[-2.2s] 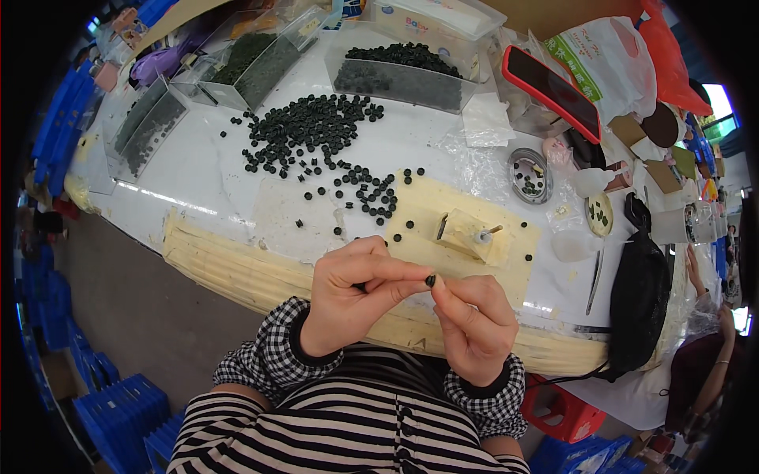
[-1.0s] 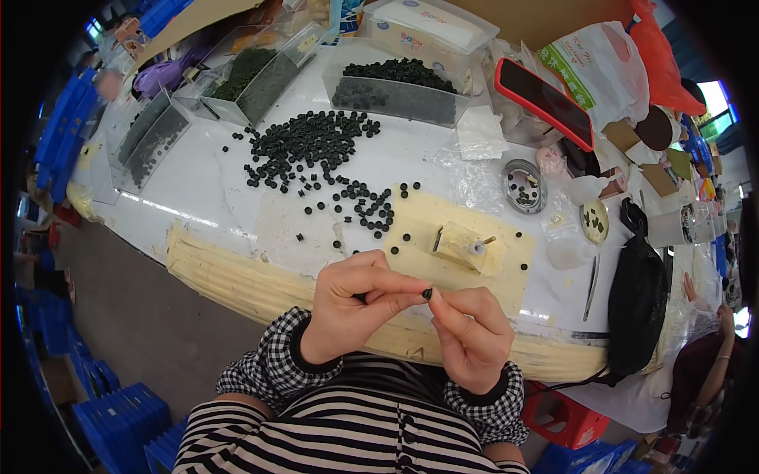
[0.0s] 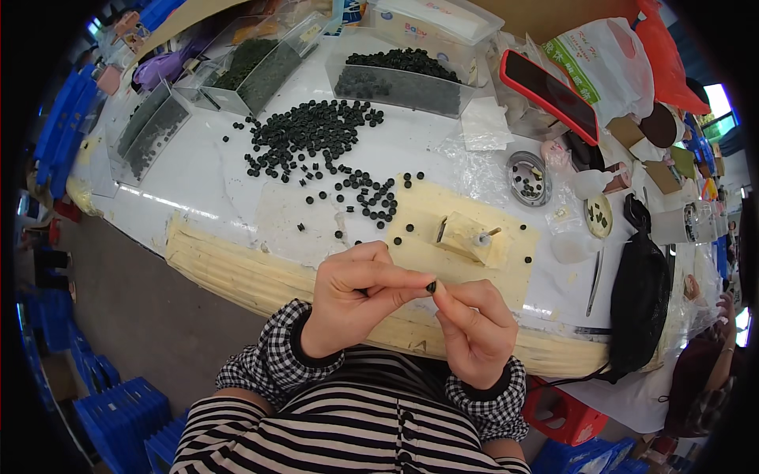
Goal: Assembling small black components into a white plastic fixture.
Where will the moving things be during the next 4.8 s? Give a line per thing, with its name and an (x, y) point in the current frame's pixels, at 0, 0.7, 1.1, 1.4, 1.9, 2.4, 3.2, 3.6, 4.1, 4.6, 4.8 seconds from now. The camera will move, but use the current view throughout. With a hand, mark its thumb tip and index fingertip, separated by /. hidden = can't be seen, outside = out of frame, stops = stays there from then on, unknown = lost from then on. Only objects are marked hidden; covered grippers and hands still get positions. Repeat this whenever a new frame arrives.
thin needle applicator: (491, 233) (491, 233) (491, 233) (491, 233) (491, 233) (491, 233) (491, 233) (491, 233) (491, 233) (482, 275) (462, 273)
small black round component: (432, 287) (434, 284) (432, 283) (433, 289) (423, 269) hidden hidden hidden hidden hidden hidden
small black round component: hidden hidden hidden hidden hidden hidden (424, 278) (431, 294) (423, 273) stops
bunch of small black components: (362, 292) (364, 288) (364, 291) (362, 288) (358, 285) (347, 263) (391, 306) hidden hidden hidden (382, 279)
left hand: (419, 295)/(430, 273) (424, 294)/(433, 271) (421, 289)/(431, 270) (420, 294)/(433, 273) (406, 275)/(414, 258) (337, 216)/(378, 204) (404, 265)/(435, 254) (413, 286)/(432, 290) (407, 273)/(429, 260) (407, 272)/(429, 255) (409, 276)/(434, 259)
right hand: (433, 311)/(433, 286) (435, 307)/(436, 284) (434, 308)/(434, 283) (433, 310)/(434, 288) (444, 300)/(449, 275) (443, 300)/(445, 279) (433, 289)/(429, 265) (442, 300)/(433, 275) (508, 238)/(515, 226) (503, 273)/(503, 261) (483, 269)/(479, 256)

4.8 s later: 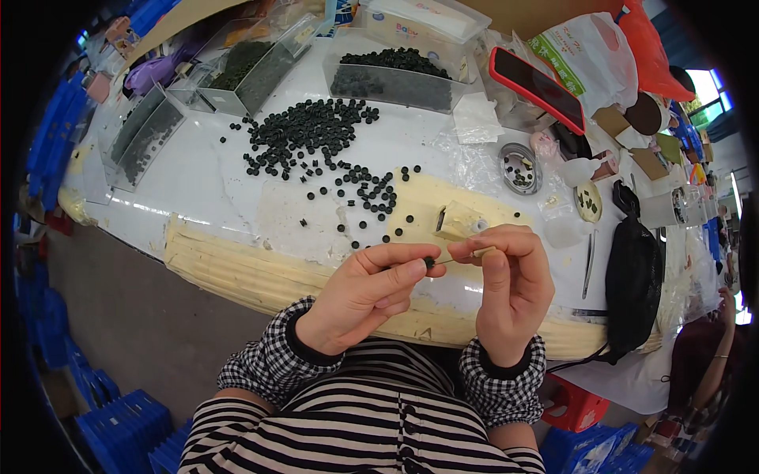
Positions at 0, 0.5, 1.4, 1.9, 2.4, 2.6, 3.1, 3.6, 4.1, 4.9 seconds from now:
thin needle applicator: (465, 256) (458, 254) (485, 215) stops
bunch of small black components: (385, 269) (384, 269) (362, 268) (368, 273) stops
left hand: (412, 264)/(435, 247) (412, 264)/(435, 246) (412, 268)/(414, 246) (418, 274)/(424, 252) (417, 270)/(423, 253) (417, 273)/(424, 255) (413, 272)/(416, 257) (416, 273)/(423, 258) (418, 272)/(423, 257) (415, 280)/(420, 262)
right hand: (484, 252)/(479, 241) (479, 252)/(472, 242) (467, 273)/(473, 246) (433, 287)/(435, 260) (432, 287)/(433, 259) (433, 288)/(432, 260) (430, 289)/(432, 259) (428, 295)/(430, 264) stops

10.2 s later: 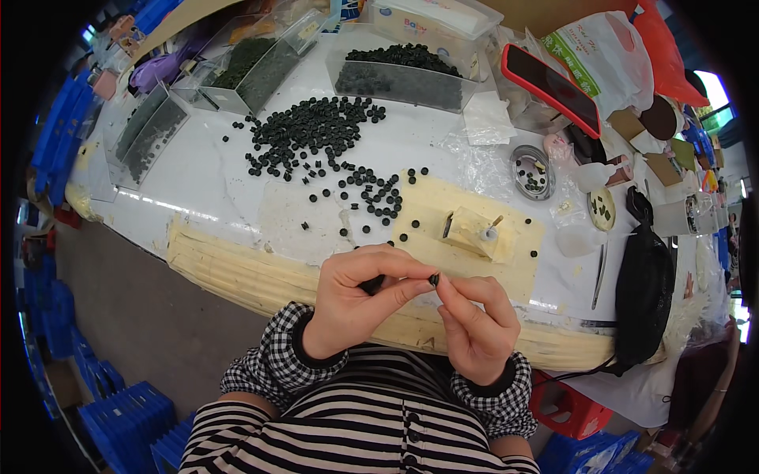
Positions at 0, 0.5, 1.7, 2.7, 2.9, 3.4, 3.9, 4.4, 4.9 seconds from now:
bunch of small black components: (371, 284) (370, 284) (371, 287) (370, 295) (370, 289) (371, 288) (370, 287) (371, 289) (370, 300)

